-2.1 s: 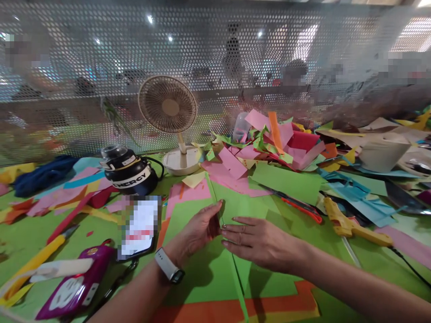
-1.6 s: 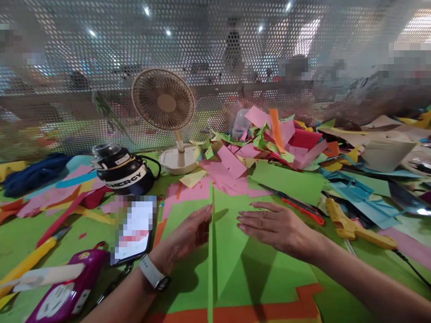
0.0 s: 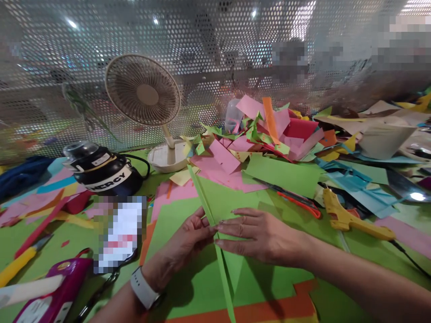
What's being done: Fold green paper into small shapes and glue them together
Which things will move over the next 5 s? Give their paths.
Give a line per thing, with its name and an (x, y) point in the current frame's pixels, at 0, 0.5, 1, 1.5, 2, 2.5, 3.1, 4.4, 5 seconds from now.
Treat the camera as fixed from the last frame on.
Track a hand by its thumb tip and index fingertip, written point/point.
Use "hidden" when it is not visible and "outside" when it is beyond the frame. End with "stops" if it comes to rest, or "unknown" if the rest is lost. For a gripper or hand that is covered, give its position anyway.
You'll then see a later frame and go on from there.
folded green paper triangle: (224, 224) (226, 234) (226, 220) (229, 222) (228, 223) (251, 253) (252, 248) (220, 209) (221, 211)
left hand: (221, 228)/(218, 212) (217, 218)/(209, 216) (237, 252)/(237, 233) (224, 229)/(231, 235) (234, 243)/(238, 240) (246, 260)/(249, 261) (247, 254)/(232, 272) (217, 223)/(221, 226) (226, 228)/(223, 233)
right hand: (238, 246)/(220, 246) (236, 260)/(222, 258) (230, 233)/(232, 228) (230, 226)/(232, 220) (229, 228)/(230, 223) (232, 229)/(237, 229) (233, 224)/(241, 228) (266, 183)/(245, 189) (239, 213)/(236, 217)

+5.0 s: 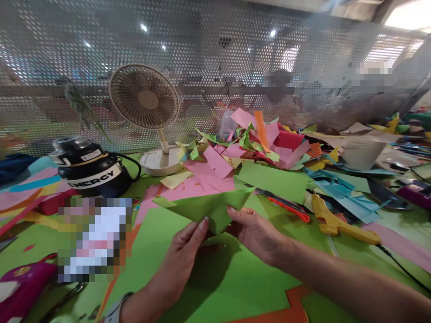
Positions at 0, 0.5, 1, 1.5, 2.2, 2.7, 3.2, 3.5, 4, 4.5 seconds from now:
folded green paper triangle: (210, 208) (207, 206) (199, 215) (200, 215) (200, 215) (200, 214) (203, 213) (204, 213) (203, 213) (201, 216)
left hand: (214, 224)/(211, 232) (210, 221)/(212, 222) (218, 230)/(219, 219) (216, 227)/(218, 220) (217, 227)/(219, 226) (218, 229)/(217, 223) (217, 226)/(216, 228) (214, 224)/(208, 236) (218, 228)/(217, 225) (222, 235)/(222, 225)
right hand: (228, 209)/(226, 215) (239, 195)/(233, 198) (227, 212)/(231, 213) (228, 212)/(229, 214) (224, 217)/(223, 220) (218, 225)/(215, 225) (225, 206)/(221, 222) (246, 181)/(237, 189) (223, 214)/(225, 222) (221, 215)/(224, 223)

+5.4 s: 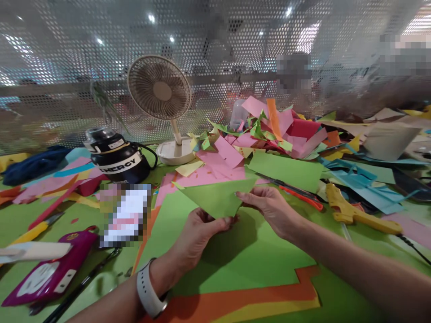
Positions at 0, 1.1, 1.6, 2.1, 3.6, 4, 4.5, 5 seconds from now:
folded green paper triangle: (218, 197) (221, 198) (222, 188) (217, 186) (225, 190) (217, 184) stops
left hand: (237, 219)/(234, 213) (237, 224)/(229, 205) (223, 215)/(219, 193) (228, 207)/(218, 198) (223, 206)/(225, 211) (210, 195)/(207, 199) stops
right hand: (237, 193)/(238, 202) (245, 196)/(246, 204) (240, 201)/(248, 209) (233, 206)/(227, 206) (237, 193)/(257, 201) (328, 127)/(324, 126) (369, 151)/(358, 148) (302, 162)/(300, 160)

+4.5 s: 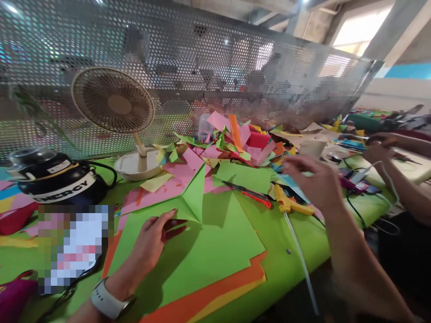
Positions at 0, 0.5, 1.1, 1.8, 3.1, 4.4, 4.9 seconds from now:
folded green paper triangle: (185, 199) (186, 199) (179, 196) (181, 197) (178, 195) (162, 197) (163, 199)
rectangular green paper strip: (243, 177) (243, 176) (243, 180) (243, 201) stops
black-handled scissors: hidden hidden hidden (238, 180) (212, 198) (206, 241) (206, 239)
left hand: (177, 212)/(174, 215) (177, 212)/(174, 215) (172, 210)/(170, 211) (175, 211)/(171, 211) (177, 208)/(171, 223) (167, 212)/(160, 222) (168, 215)/(163, 225)
right hand: (287, 166)/(282, 164) (256, 170)/(255, 167) (259, 175)/(258, 178) (247, 179)/(244, 175) (204, 215)/(205, 198) (200, 244)/(211, 259) (199, 242)/(210, 257)

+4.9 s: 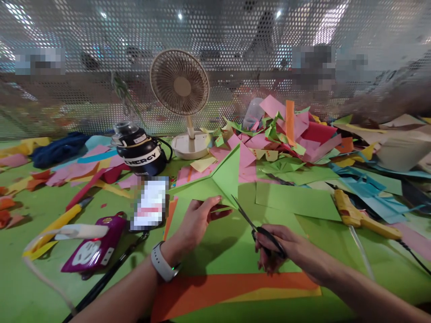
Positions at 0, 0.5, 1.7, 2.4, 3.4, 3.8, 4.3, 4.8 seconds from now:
folded green paper triangle: (217, 181) (216, 181) (218, 183) (219, 180) (222, 183) (223, 184) (226, 186) (228, 192)

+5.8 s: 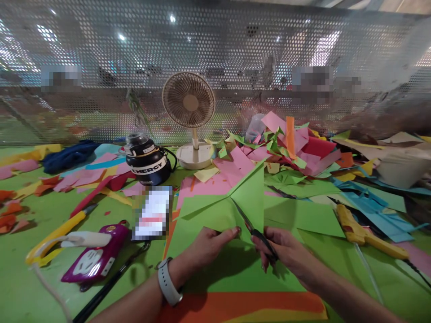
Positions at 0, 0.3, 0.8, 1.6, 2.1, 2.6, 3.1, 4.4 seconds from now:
folded green paper triangle: (231, 206) (231, 207) (232, 207) (220, 202) (229, 219) (229, 246) (233, 252) (233, 252)
black-handled scissors: (253, 231) (253, 231) (254, 231) (287, 233) (288, 201) (285, 205) stops
left hand: (242, 230)/(217, 247) (242, 230)/(218, 248) (241, 232)/(222, 248) (226, 211)/(226, 215) (224, 234)/(214, 232) (228, 274)/(205, 310) (221, 237)/(221, 234) (215, 232)/(218, 238)
right hand: (248, 240)/(257, 251) (249, 240)/(257, 250) (250, 242)/(255, 249) (283, 245)/(287, 247) (291, 213)/(298, 213) (260, 250)/(248, 253) (249, 242)/(249, 250) (246, 235)/(240, 234)

